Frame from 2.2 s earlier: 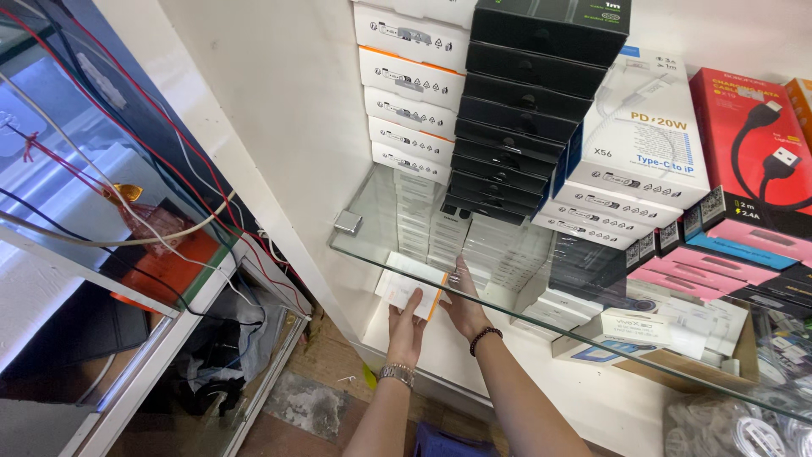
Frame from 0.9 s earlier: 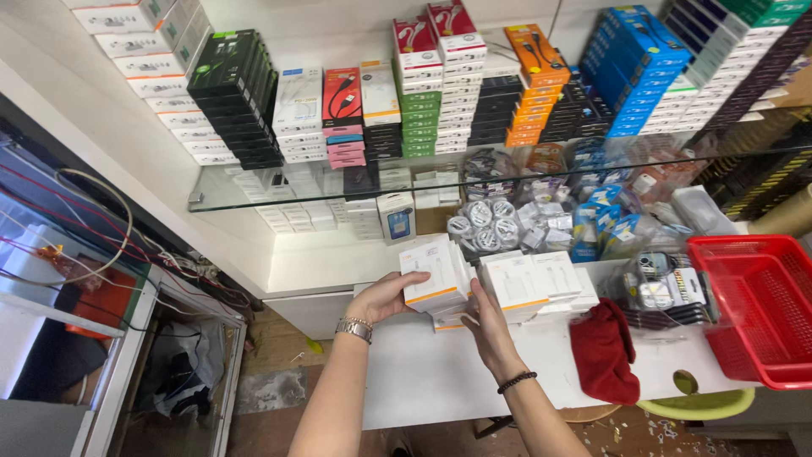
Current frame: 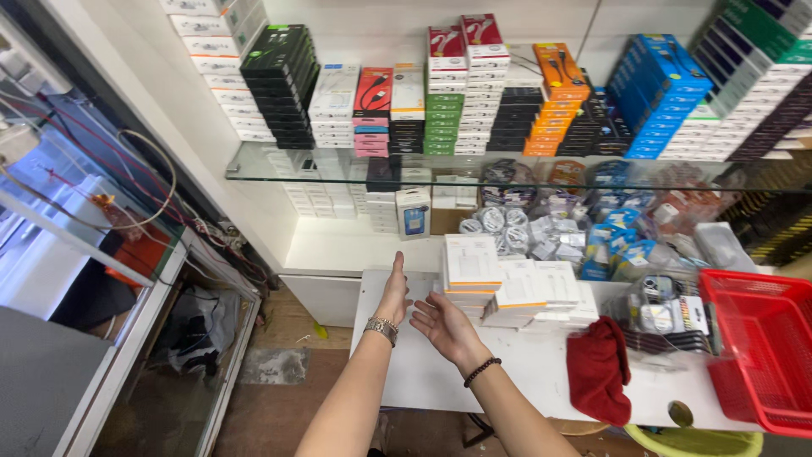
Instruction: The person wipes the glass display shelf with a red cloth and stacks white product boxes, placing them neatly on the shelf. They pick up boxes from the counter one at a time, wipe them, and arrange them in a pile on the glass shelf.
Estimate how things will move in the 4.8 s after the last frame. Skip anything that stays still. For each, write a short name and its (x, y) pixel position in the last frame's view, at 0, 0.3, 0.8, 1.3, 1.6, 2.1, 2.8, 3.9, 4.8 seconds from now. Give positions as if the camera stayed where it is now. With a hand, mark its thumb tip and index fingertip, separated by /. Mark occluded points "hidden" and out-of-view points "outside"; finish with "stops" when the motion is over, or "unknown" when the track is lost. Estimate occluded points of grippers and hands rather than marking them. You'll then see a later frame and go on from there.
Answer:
stack of white adapter boxes: hidden hidden hidden (301, 180) (299, 178) (290, 176) (316, 236) (426, 283) (447, 287)
left hand: (399, 249)/(400, 263) (343, 244)/(351, 251) (287, 207)/(293, 214) (293, 177)/(302, 175) (292, 175)/(299, 172) (279, 180)/(296, 175) (305, 257)/(316, 252) (407, 270)/(431, 278) (428, 273)/(448, 285)
right hand: (432, 292)/(423, 296) (390, 253)/(384, 257) (336, 208)/(337, 207) (303, 180)/(310, 159) (297, 173)/(307, 171) (291, 185)/(293, 158) (317, 240)/(321, 232) (419, 312)/(426, 290) (439, 322)/(449, 295)

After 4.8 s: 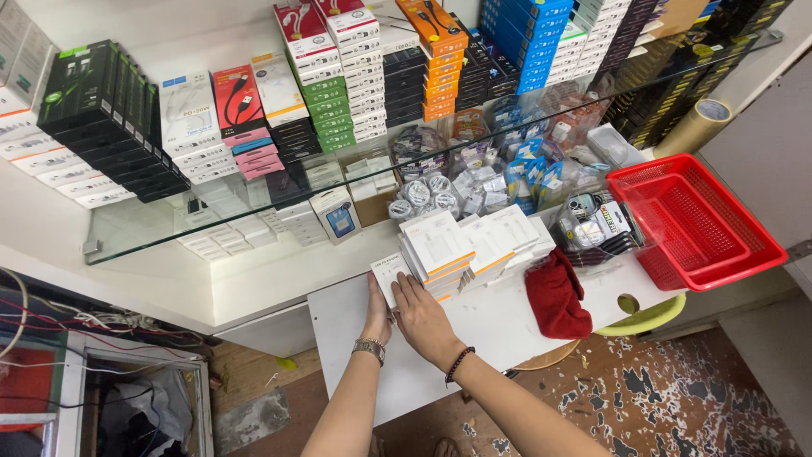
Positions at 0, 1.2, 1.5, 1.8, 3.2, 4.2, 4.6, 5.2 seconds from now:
stack of white adapter boxes: (198, 236) (198, 236) (198, 236) (198, 236) (206, 259) (358, 291) (367, 288) (366, 285)
left hand: (368, 269)/(393, 270) (239, 284)/(251, 289) (210, 276)/(221, 281) (213, 255)/(223, 255) (217, 295)/(233, 276) (339, 293)/(363, 292) (341, 278)/(372, 275) (242, 282)/(251, 281)
right hand: (398, 313)/(397, 283) (289, 301)/(288, 279) (250, 276)/(249, 254) (229, 256)/(205, 231) (208, 282)/(204, 262) (362, 328)/(357, 296) (375, 324)/(372, 286) (272, 308)/(272, 280)

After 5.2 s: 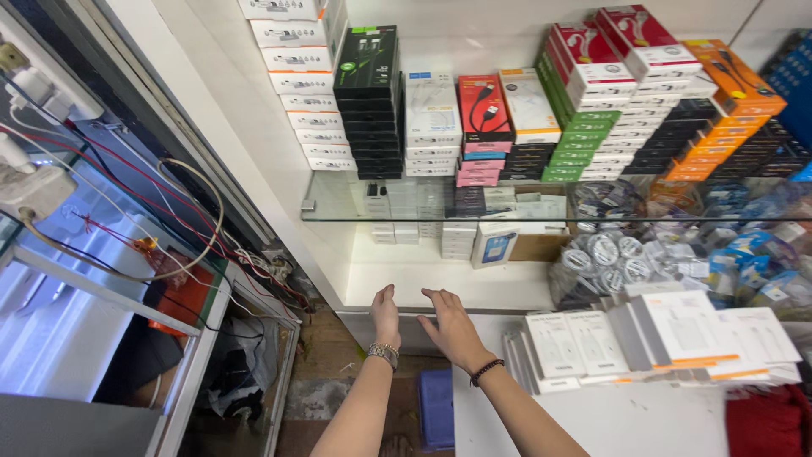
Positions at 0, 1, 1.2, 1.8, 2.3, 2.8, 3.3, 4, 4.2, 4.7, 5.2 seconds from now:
stack of white boxes with black charger picture: (377, 198) (380, 207) (376, 208) (423, 296) (486, 362) (498, 378) stops
stack of white boxes with black charger picture: hidden hidden hidden (384, 221) (384, 221) (384, 221) (384, 221) (389, 220) (389, 223) (380, 277) (441, 299)
left hand: (389, 279)/(392, 279) (375, 195)/(382, 202) (369, 208)/(374, 209) (416, 292)/(414, 288) (477, 346)/(452, 335) (442, 314)/(426, 313) (368, 259)/(358, 268) (376, 209)/(384, 217) (385, 211)/(387, 226) (375, 277)/(381, 283) (429, 308)/(438, 313)
right hand: (420, 319)/(426, 290) (381, 226)/(387, 220) (391, 223)/(389, 229) (432, 297)/(445, 295) (512, 323)/(504, 308) (500, 322)/(490, 309) (415, 276)/(415, 276) (394, 242)/(402, 237) (392, 247)/(398, 245) (393, 268)/(404, 285) (466, 310)/(462, 329)

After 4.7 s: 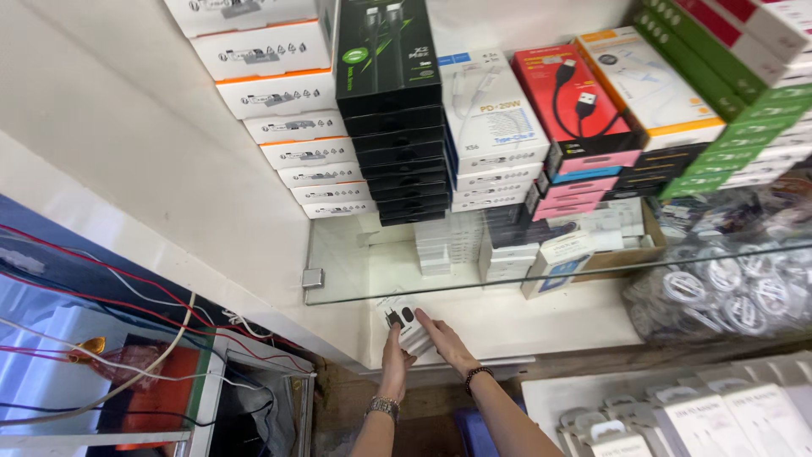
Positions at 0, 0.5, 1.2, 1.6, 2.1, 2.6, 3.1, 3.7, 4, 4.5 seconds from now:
stack of white boxes with black charger picture: (405, 324) (515, 381) outside outside stops
stack of plain white boxes: (433, 248) (433, 248) (433, 248) (433, 248) (433, 248) (433, 248) (435, 246) (424, 271) (428, 324) (471, 416)
left hand: (396, 319)/(403, 322) (488, 379)/(493, 373) (583, 416)/(558, 386) (499, 398)/(483, 373) (416, 322)/(412, 316) (382, 224)/(383, 226) (407, 208)/(419, 202) (403, 296)/(406, 280) (405, 355)/(406, 329) (435, 455)/(429, 409)
right hand: (419, 309)/(431, 321) (546, 383)/(531, 394) (640, 434)/(639, 403) (597, 453)/(596, 424) (472, 351)/(472, 321) (470, 224)/(465, 218) (455, 206)/(452, 207) (450, 298)/(454, 283) (451, 359)/(456, 332) outside/(501, 415)

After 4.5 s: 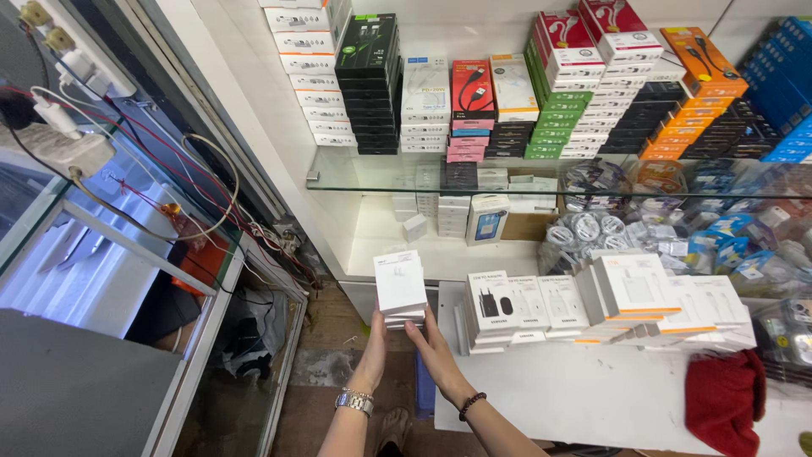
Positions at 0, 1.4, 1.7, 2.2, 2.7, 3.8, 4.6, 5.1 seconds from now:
stack of plain white boxes: (401, 287) (584, 374) (609, 369) (618, 372) stops
stack of plain white boxes: (405, 203) (405, 203) (405, 203) (405, 203) (405, 203) (405, 203) (412, 206) (396, 227)
left hand: (376, 310)/(381, 297) (557, 390)/(545, 367) (567, 367)/(555, 351) (514, 360)/(522, 361) (387, 314)/(403, 308) (416, 235)/(414, 231) (405, 189)/(406, 194) (394, 232)/(396, 236)
right hand: (408, 324)/(425, 301) (606, 412)/(595, 386) (604, 408)/(603, 377) (545, 399)/(538, 395) (442, 347)/(437, 325) (422, 243)/(443, 234) (432, 215)/(433, 225) (415, 237)/(413, 256)

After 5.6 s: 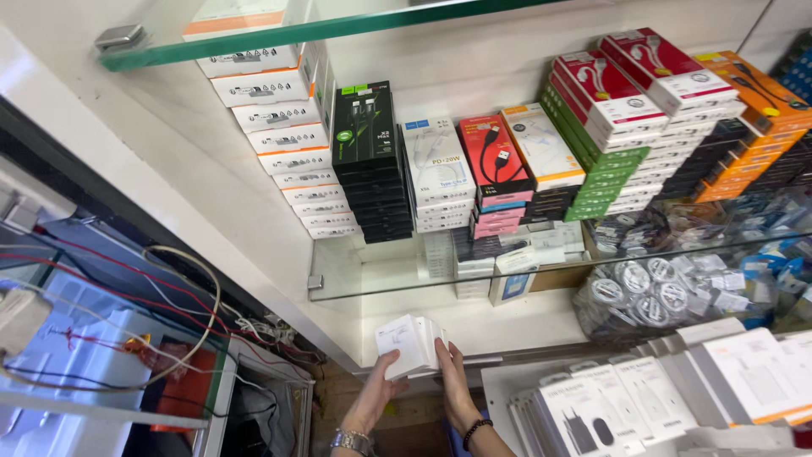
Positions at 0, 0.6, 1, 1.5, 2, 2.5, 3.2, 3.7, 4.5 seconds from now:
stack of plain white boxes: (410, 347) outside outside outside outside outside outside hidden hidden
red cloth: outside outside outside outside outside (781, 394) (435, 380) (475, 327) (405, 278)
left hand: (394, 352)/(398, 352) outside outside outside/(599, 427) (653, 445)/(641, 433) (649, 368)/(668, 338) (405, 361)/(392, 351) (413, 335)/(401, 323) (396, 316)/(372, 307)
right hand: (440, 344)/(447, 347) outside/(499, 455) outside outside (776, 435)/(776, 426) (799, 423)/outside (426, 385)/(442, 336) (431, 323)/(477, 306) (385, 274)/(411, 255)

